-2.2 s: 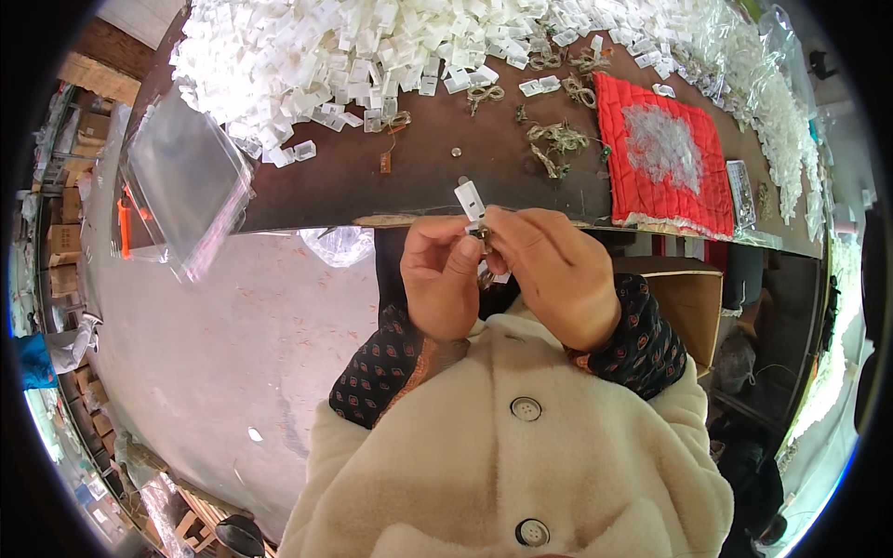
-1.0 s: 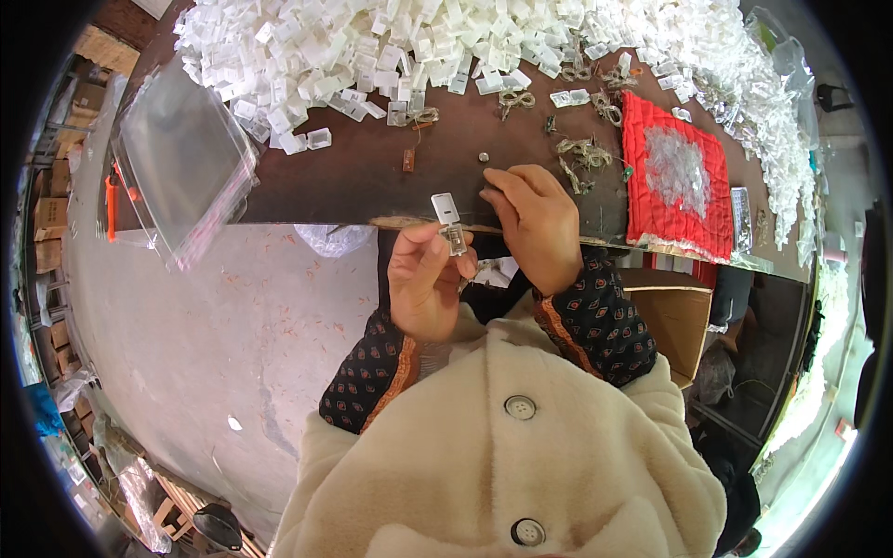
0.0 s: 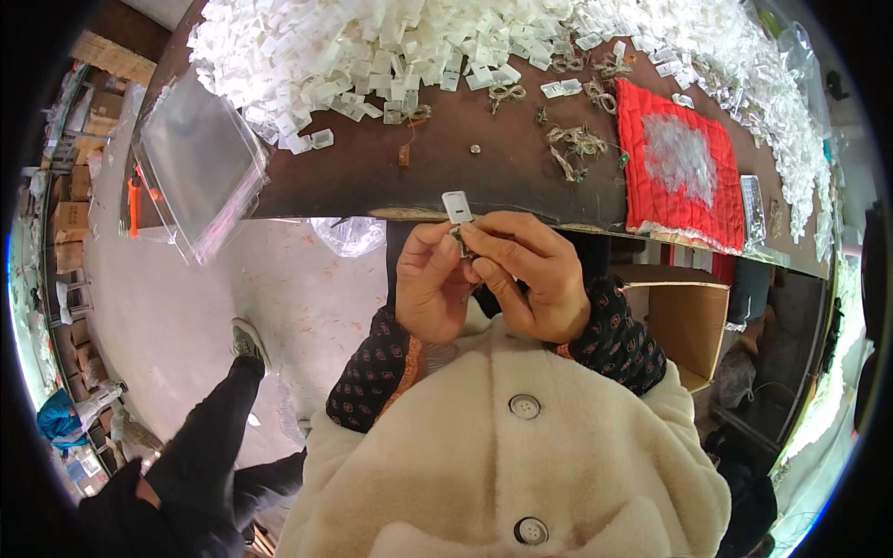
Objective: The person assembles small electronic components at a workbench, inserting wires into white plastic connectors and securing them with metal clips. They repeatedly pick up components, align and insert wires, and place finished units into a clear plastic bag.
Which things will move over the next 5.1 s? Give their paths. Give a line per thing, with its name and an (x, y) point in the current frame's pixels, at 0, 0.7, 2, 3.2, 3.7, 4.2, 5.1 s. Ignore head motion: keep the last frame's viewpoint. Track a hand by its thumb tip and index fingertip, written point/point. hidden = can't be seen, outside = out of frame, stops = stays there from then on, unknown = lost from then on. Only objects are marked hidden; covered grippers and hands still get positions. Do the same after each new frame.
white plastic battery case with LED wire: (459, 216) (485, 251) (508, 244) (556, 259) (535, 259) stops
left hand: (438, 242)/(445, 228) (450, 255)/(475, 237) (487, 238)/(497, 236) (539, 263)/(539, 243) (518, 257)/(519, 243) (508, 258)/(510, 242) (512, 252)/(518, 241)
right hand: (479, 263)/(473, 233) (496, 257)/(493, 244) (648, 181)/(649, 169) (578, 247)/(579, 240) (556, 251)/(557, 248) (616, 206)/(621, 194) (686, 177)/(684, 170)

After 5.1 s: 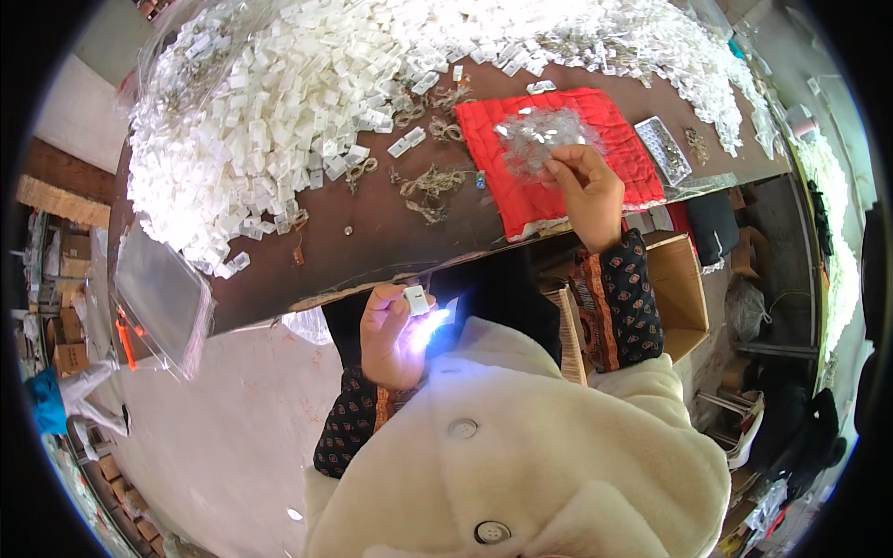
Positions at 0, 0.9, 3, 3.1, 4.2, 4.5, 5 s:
white plastic battery case with LED wire: (416, 300) (397, 302) (471, 243) (465, 247) hidden hidden hidden
coiled LED wire with circuit board: (299, 222) (299, 222) (299, 222) (299, 222) (302, 255) (300, 267) (296, 304)
left hand: (398, 304)/(401, 293) (379, 304)/(383, 291) (459, 237)/(462, 226) (453, 243)/(454, 231) (301, 310)/(299, 298) (290, 283)/(275, 270) (290, 305)/(292, 296)
right hand: (556, 162)/(552, 155) (405, 296)/(396, 277) (496, 230)/(495, 225) (488, 235)/(487, 231) (314, 245)/(302, 244) (291, 260)/(280, 254) (311, 306)/(282, 288)

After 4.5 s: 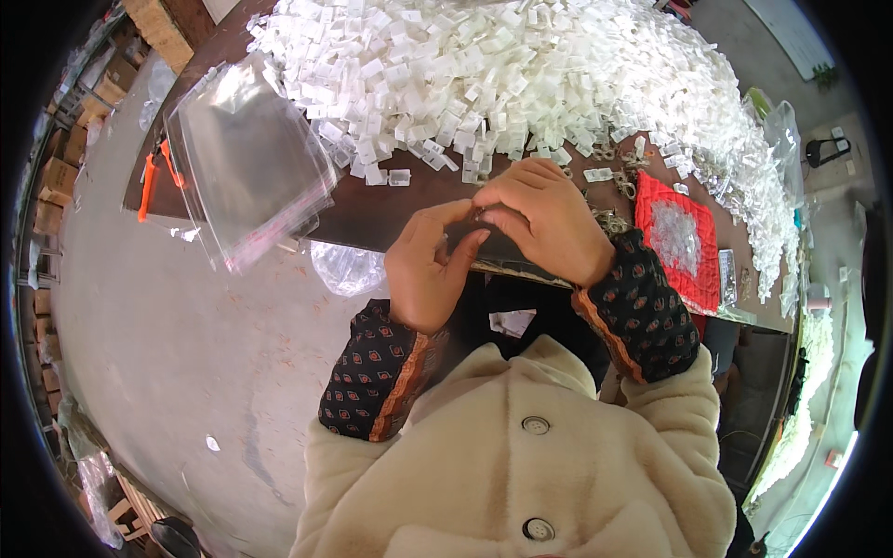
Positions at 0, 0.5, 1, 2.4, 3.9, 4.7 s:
white hinged plastic case: hidden hidden hidden (529, 276) (522, 281) (572, 279)
coiled LED wire with circuit board: (487, 225) (520, 266) (526, 268) (616, 314) (599, 310) (605, 333)
left hand: (469, 234)/(461, 213) (483, 260)/(486, 251) (389, 185)/(380, 172) (547, 299)/(532, 267) (525, 312)/(504, 296) (567, 293)/(564, 283)
right hand: (494, 214)/(491, 203) (521, 273)/(519, 243) (538, 270)/(534, 261) (579, 289)/(589, 281) (556, 311)/(575, 297) (612, 326)/(616, 304)

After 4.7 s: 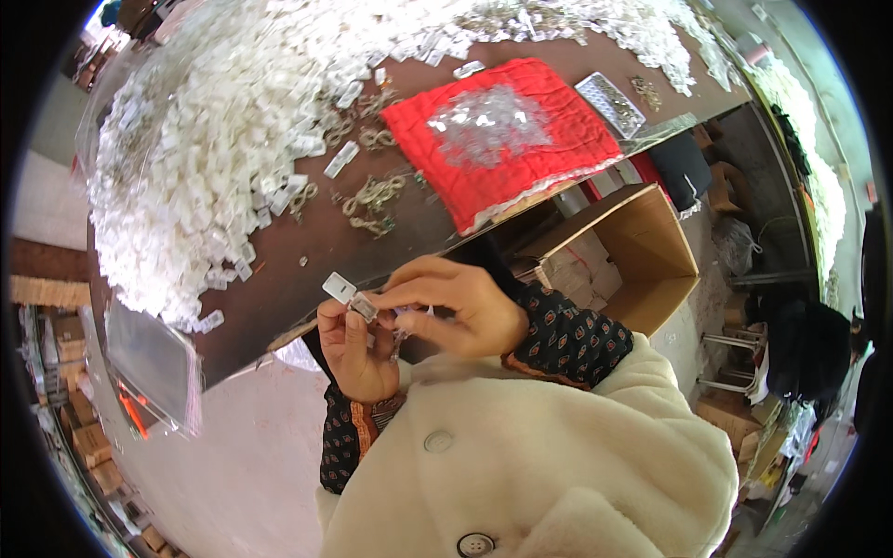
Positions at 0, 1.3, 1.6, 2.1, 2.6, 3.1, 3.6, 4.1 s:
white hinged plastic case: (350, 297) (374, 273) (373, 271) (344, 290) (331, 309) (307, 311) (298, 319) (302, 321)
coiled LED wire with circuit board: (398, 335) (409, 321) (412, 319) (385, 341) (376, 356) (356, 354) (339, 351) (341, 360)
left hand: (349, 316)/(347, 306) (367, 287)/(371, 283) (374, 286)/(372, 279) (355, 316)/(343, 299) (338, 332)/(335, 315) (321, 331)/(317, 319) (297, 337)/(299, 327) (300, 338)/(302, 327)
right hand: (407, 319)/(390, 298) (605, 93)/(606, 91) (591, 90)/(590, 82) (380, 307)/(360, 295) (355, 322)/(326, 316) (333, 327)/(310, 328) (342, 296)/(320, 278) (344, 295)/(327, 285)

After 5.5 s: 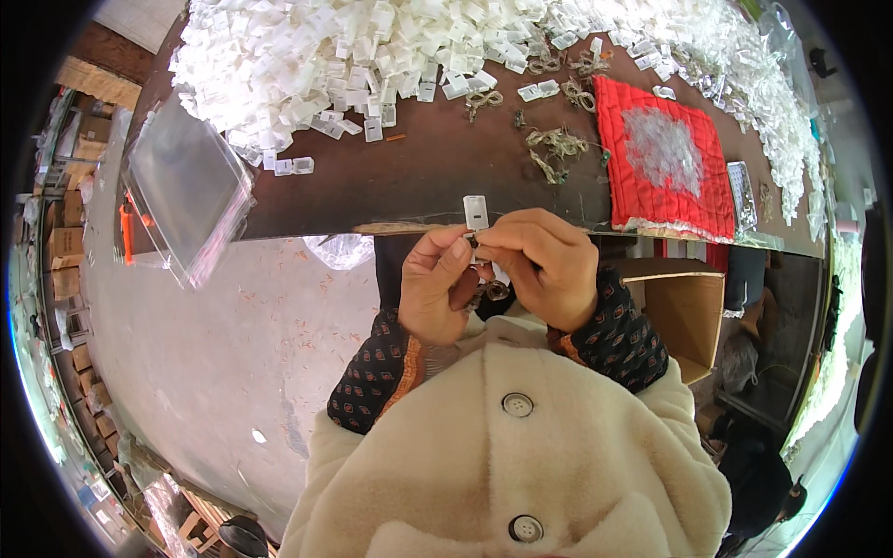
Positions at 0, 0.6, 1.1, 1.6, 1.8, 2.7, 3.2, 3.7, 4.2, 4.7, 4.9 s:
white hinged plastic case: (476, 219) (474, 221) (463, 217) (477, 236) (475, 250) (497, 253) (505, 251) (503, 253) (504, 250) (523, 265) (524, 270)
coiled LED wire with circuit board: (491, 290) (493, 287) (490, 293) (487, 299) (491, 295) hidden hidden (517, 295) (519, 295) (523, 303) (520, 305)
left hand: (451, 244)/(464, 230) (456, 244)/(462, 231) (452, 231)/(463, 224) (449, 248)/(464, 237) (450, 247)/(469, 234) (466, 242)/(495, 249) (473, 243)/(494, 250) (485, 244)/(492, 247) (484, 241)/(491, 239) (502, 259)/(509, 246) (505, 262)/(509, 249)
right hand: (487, 255)/(488, 237) (491, 259)/(490, 241) (484, 260)/(480, 238) (493, 224)/(477, 210) (486, 239)/(481, 223) (521, 264)/(517, 253) (525, 259)/(522, 248) (624, 217)/(628, 201) (653, 206)/(658, 199) (544, 270)/(538, 236) (543, 280)/(533, 246)

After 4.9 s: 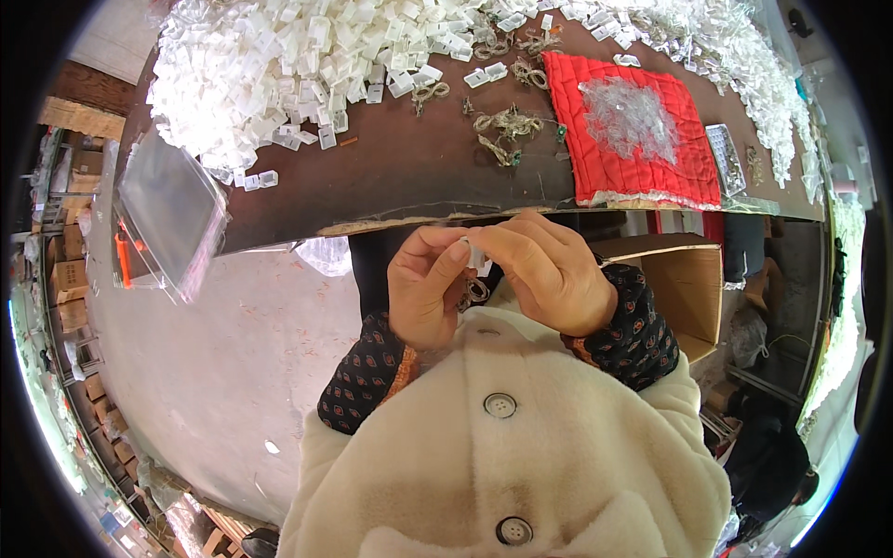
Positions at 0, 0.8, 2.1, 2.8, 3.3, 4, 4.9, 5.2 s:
white hinged plastic case: (474, 255) (465, 256) (409, 195) (397, 151) (390, 161) (382, 176) (392, 184) (369, 171)
coiled LED wire with circuit board: (476, 292) (460, 295) (448, 234) (424, 197) (422, 206) (414, 236) hidden hidden
tangled LED wire bundles: (495, 148) (495, 148) (481, 121) (464, 192) (456, 202) (456, 224) (449, 248) (453, 169)
left hand: (456, 249)/(460, 236) (452, 254)/(450, 240) (429, 182)/(436, 171) (441, 135)/(436, 124) (411, 137)/(416, 129) (404, 158)/(420, 154) (411, 171)/(424, 162) (407, 153)/(396, 149)
right hand: (495, 265)/(474, 229) (479, 251)/(484, 246) (474, 85)/(471, 67) (466, 68)/(454, 60) (445, 125)/(442, 76) (462, 190)/(439, 162) (471, 168)/(462, 145) (476, 140)/(485, 100)

